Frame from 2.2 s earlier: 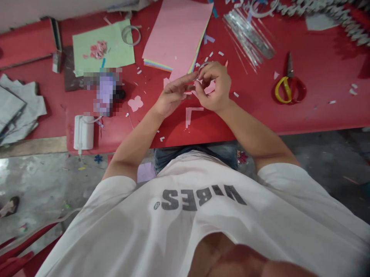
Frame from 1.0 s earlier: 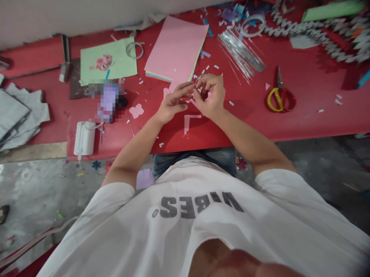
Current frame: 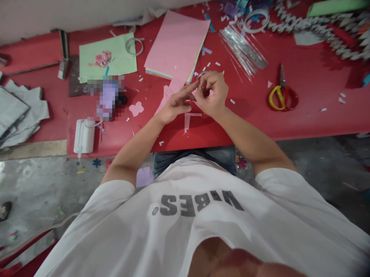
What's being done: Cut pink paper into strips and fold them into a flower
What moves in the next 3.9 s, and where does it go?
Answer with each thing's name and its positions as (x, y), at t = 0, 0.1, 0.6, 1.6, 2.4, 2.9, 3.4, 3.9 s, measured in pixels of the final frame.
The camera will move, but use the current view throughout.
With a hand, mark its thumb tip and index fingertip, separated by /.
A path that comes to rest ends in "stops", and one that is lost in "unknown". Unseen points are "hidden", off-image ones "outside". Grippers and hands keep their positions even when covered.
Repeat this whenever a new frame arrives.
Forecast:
left hand: (191, 111)/(197, 86) (191, 110)/(198, 86) (172, 86)/(191, 80) (172, 83)/(190, 84) (179, 92)/(195, 83) (178, 91)/(189, 72) (165, 80)/(189, 85) (168, 82)/(192, 86)
right hand: (199, 88)/(206, 90) (199, 88)/(207, 90) (203, 73)/(207, 68) (194, 84)/(192, 84) (192, 85)/(195, 86) (194, 85)/(190, 81) (191, 88)/(189, 84) (192, 87)/(189, 86)

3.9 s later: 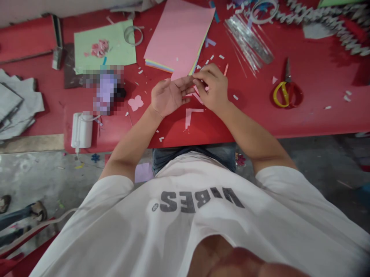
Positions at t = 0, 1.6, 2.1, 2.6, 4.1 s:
pink paper strip, folded: (189, 113) (189, 113) (189, 114) hidden (181, 96)
L-shaped pink paper offcut: hidden hidden hidden (189, 113) (229, 149)
left hand: (169, 74)/(194, 79) (190, 107)/(192, 98) (188, 115)/(190, 110) unknown
right hand: (194, 81)/(191, 80) (197, 79)/(198, 81) (196, 76)/(198, 79) (188, 93)/(190, 83) (233, 149)/(229, 152)

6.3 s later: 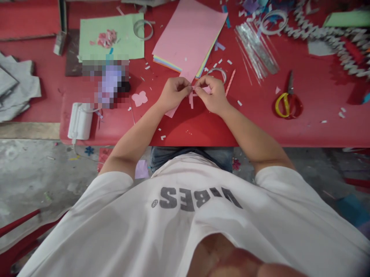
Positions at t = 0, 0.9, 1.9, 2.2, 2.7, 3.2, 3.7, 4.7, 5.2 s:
pink paper strip, folded: (191, 94) (191, 93) (191, 94) (191, 95) (189, 94) (192, 94) (188, 88) (191, 83) (194, 87)
left hand: (193, 87)/(189, 91) (195, 82)/(190, 89) (196, 86)/(192, 90) (195, 86)/(191, 91) (192, 87)/(188, 91) (195, 88)/(191, 90) (186, 76)/(183, 83) (191, 79)/(189, 77) (195, 87)/(192, 79)
right hand: (193, 85)/(195, 90) (193, 85)/(195, 89) (190, 87)/(196, 90) (190, 86)/(196, 89) (189, 87)/(195, 91) (190, 83)/(197, 80) (193, 83)/(201, 77) (192, 87)/(199, 68) (193, 88)/(199, 66)

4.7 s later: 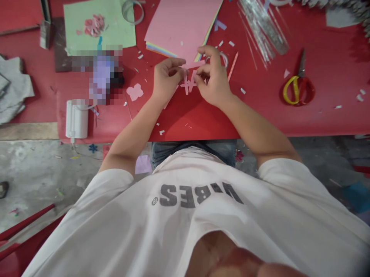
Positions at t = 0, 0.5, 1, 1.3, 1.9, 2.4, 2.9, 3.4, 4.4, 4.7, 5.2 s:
pink paper strip, folded: (188, 72) (192, 75) (191, 75) (190, 72) (192, 72) (191, 72) (190, 73) (191, 73) (191, 75) (185, 72) (162, 62)
short pink paper strip: hidden hidden hidden hidden hidden hidden hidden hidden hidden (193, 80) (195, 97)
left hand: (188, 66)/(185, 64) (192, 76)/(189, 67) (193, 76)/(189, 70) (190, 69)/(184, 64) (188, 72)/(187, 68) (184, 69)/(186, 69) (187, 71)/(187, 71) (190, 71)/(189, 71) (190, 68)/(189, 73) (179, 63)/(182, 64) (159, 47)/(158, 53)
right hand: (189, 76)/(196, 52) (190, 77)/(196, 50) (189, 76)/(194, 58) (187, 74)/(193, 75) (189, 73)/(199, 81) (192, 76)/(196, 82) (192, 75)/(197, 83) (190, 76)/(198, 83) (191, 76)/(198, 83) (192, 74)/(199, 81) (191, 93)/(198, 94)

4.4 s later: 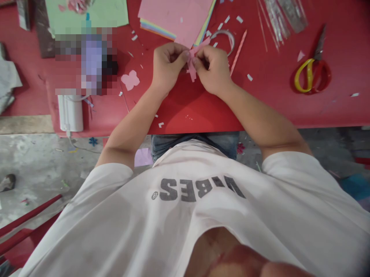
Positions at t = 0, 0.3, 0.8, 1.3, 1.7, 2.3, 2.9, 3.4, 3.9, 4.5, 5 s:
pink paper strip, folded: (191, 58) (184, 55) (159, 44) (160, 48) (160, 49) (166, 55) (173, 54) (175, 59) stops
short pink paper strip: hidden (194, 64) (196, 84) (191, 91) stops
left hand: (190, 50)/(189, 56) (179, 44)/(182, 45) (155, 24)/(154, 32) (153, 40)/(157, 40) (155, 33)/(156, 39) (163, 29)/(163, 43) (169, 46)/(168, 48) (173, 50)/(170, 53) (170, 50)/(173, 51) (174, 51)/(174, 53) (174, 51)/(176, 52)
right hand: (192, 60)/(199, 68) (193, 57)/(201, 66) (192, 80)/(199, 81) (181, 73)/(180, 68) (171, 66)/(169, 60) (173, 58)/(174, 59) (173, 49)/(174, 46) (171, 56)/(176, 59) (171, 57)/(180, 59) (178, 54)/(183, 61) (179, 54)/(183, 61)

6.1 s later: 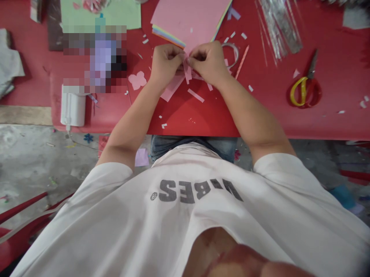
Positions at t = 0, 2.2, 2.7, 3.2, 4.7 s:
left hand: (186, 57)/(186, 57) (186, 53)/(186, 57) (187, 49)/(182, 53) unknown
right hand: (189, 60)/(191, 67) (183, 68)/(188, 69) (185, 69)/(188, 69) (185, 67)/(187, 68) (195, 54)/(190, 51)

